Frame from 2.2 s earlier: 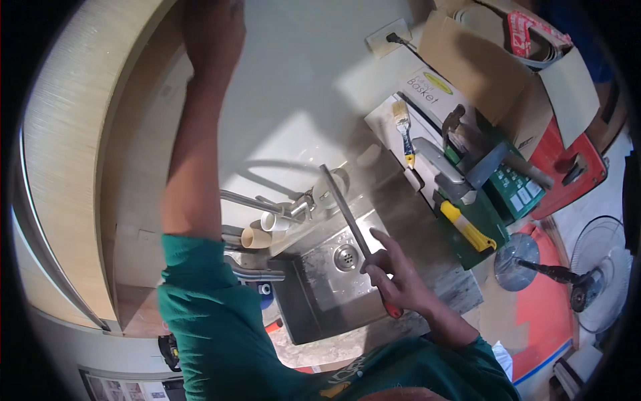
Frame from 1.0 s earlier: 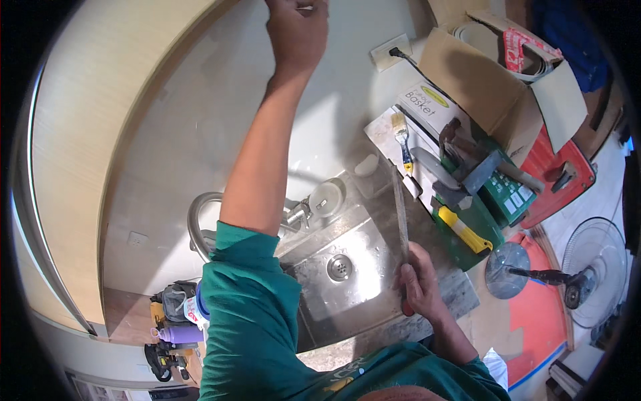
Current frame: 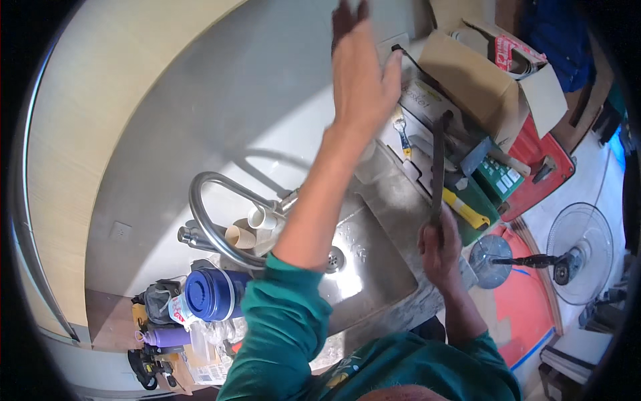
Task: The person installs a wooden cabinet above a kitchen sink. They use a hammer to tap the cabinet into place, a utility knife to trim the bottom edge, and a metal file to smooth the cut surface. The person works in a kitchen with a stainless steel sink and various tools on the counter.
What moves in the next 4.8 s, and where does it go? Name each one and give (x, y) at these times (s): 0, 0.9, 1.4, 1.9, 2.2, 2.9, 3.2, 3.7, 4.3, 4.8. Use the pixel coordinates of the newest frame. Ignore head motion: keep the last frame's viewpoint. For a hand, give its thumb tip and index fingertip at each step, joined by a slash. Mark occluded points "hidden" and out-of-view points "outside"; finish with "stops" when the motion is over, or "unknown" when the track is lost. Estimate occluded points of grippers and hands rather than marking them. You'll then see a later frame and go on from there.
metal file with red handle: (438, 190) (359, 15) outside outside (356, 10) outside outside outside (362, 16) (372, 7)
left hand: (394, 47)/(356, 4) (343, 333)/(342, 321) (343, 319)/(340, 314) (342, 314)/(341, 306) (340, 314)/(339, 307) (339, 308)/(338, 303) stops
right hand: (433, 224)/(436, 197) (357, 24)/(361, 18) outside outside (356, 14)/(358, 7) outside (349, 6)/outside (356, 5)/outside (360, 20)/(365, 12) (374, 13)/(378, 7)

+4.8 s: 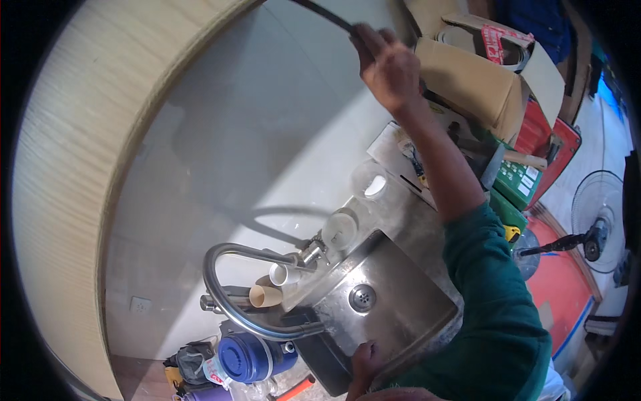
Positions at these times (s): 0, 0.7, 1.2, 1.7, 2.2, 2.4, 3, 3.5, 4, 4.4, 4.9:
metal file with red handle: (353, 31) (378, 27) (445, 51) (470, 43) (447, 43) (445, 47) (363, 17) (384, 58) (483, 34) (381, 80) (373, 50)
left hand: (377, 346)/(375, 341) (379, 344)/(377, 339) (379, 344)/(377, 339) (378, 349)/(376, 344) (377, 344)/(376, 340) (374, 344)/(373, 340) (382, 348)/(378, 341) (377, 351)/(376, 347) (382, 353)/(380, 348) (404, 349)/(399, 340) (409, 353)/(405, 345)
right hand: (356, 38)/(359, 30) (387, 37)/(389, 23) (441, 59)/(449, 49) (450, 57)/(464, 41) (441, 53)/(452, 38) (428, 61)/(434, 48) (367, 30)/(367, 24) (390, 65)/(396, 58) (436, 47)/(440, 39) (393, 99)/(395, 87) (373, 54)/(371, 44)

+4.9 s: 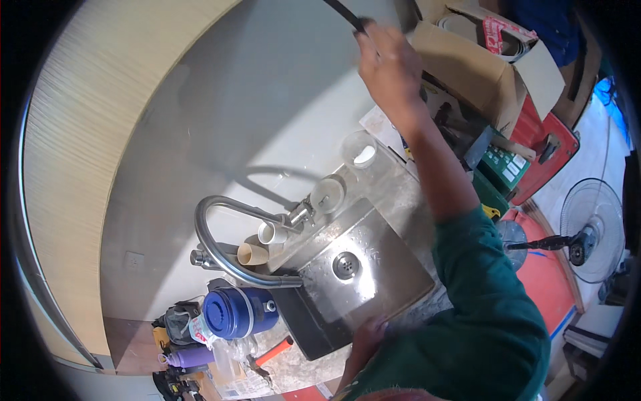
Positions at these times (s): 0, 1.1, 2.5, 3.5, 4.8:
metal file with red handle: (363, 28) (420, 93) (445, 249) stops
yellow utility knife: (490, 212) (490, 212) (490, 212) (455, 202) (406, 195)
left hand: (386, 325)/(383, 317) (370, 239)/(358, 221) (377, 1)/outside (426, 236)/(423, 226) (415, 217)/(410, 210)
right hand: (364, 31)/(363, 22) (409, 103)/(412, 104) (444, 269)/(447, 262) (453, 203)/(454, 188) (419, 179)/(405, 157)

